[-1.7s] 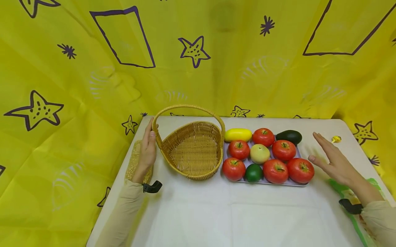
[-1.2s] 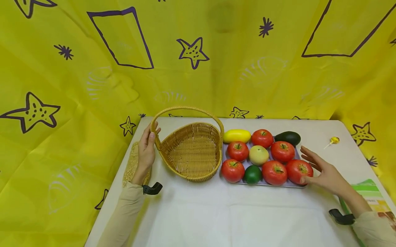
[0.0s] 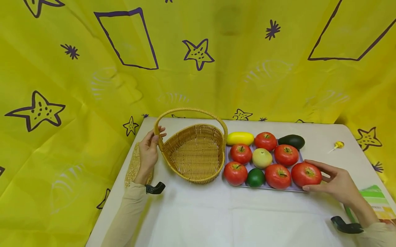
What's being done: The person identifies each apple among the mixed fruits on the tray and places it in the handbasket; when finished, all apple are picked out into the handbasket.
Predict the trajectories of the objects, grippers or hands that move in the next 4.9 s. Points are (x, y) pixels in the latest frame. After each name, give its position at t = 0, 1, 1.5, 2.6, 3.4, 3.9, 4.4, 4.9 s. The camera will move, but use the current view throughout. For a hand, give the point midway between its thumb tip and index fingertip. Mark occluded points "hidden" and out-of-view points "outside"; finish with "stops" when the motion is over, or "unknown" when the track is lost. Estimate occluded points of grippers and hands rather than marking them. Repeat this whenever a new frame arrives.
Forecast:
red apple: (306, 174) (288, 158) (270, 156) (237, 155) (207, 155) (195, 150) (191, 144) (186, 141)
right hand: (309, 174) (292, 159) (276, 155) (239, 154) (209, 155) (197, 150) (192, 144) (187, 142)

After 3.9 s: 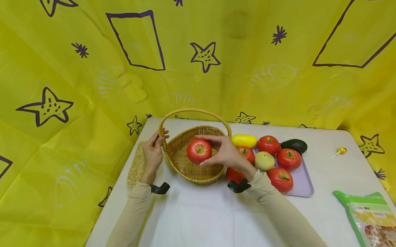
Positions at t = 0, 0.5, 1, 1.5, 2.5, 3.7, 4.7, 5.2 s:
red apple: (199, 151) (195, 144) (190, 142) (189, 140) (189, 141) (190, 145) stops
right hand: (201, 151) (196, 144) (190, 142) (190, 141) (190, 142) (192, 145) (199, 151) (241, 148)

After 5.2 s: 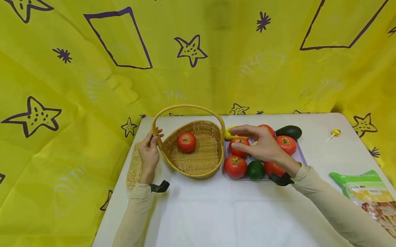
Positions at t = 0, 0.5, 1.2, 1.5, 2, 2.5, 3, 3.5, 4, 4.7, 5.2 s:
red apple: (275, 169) (275, 169) (275, 169) (277, 167) (278, 167) (277, 165) (263, 159) (240, 152) (215, 150) (194, 143) (196, 135)
right hand: (235, 140) (262, 148) (279, 164) (279, 165) (278, 168) (277, 166) (265, 158) (242, 150) (216, 151) (195, 143) (195, 133)

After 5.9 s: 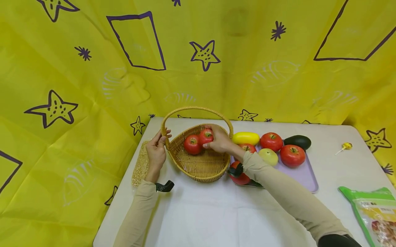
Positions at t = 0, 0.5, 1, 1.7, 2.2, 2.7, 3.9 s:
red apple: (207, 137) (207, 139) (207, 140) (207, 142) (208, 143) (211, 144) (211, 144)
right hand: (208, 135) (208, 138) (208, 140) (208, 142) (206, 140) (216, 147) (242, 171)

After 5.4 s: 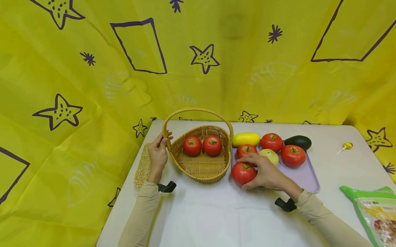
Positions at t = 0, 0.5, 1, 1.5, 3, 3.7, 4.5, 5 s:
red apple: (244, 174) (247, 165) (241, 159) (222, 154) (198, 149) (193, 154) (191, 158) (190, 162)
right hand: (242, 175) (245, 166) (240, 159) (223, 154) (198, 151) (192, 157) (191, 161) (190, 165)

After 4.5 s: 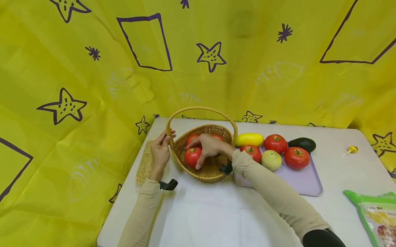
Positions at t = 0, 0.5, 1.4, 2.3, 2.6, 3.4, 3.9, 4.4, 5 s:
red apple: (194, 156) (192, 160) (194, 163) (197, 164) stops
right hand: (193, 159) (192, 163) (194, 163) (231, 154) (249, 145) (253, 151) (251, 157) (250, 158) (250, 149)

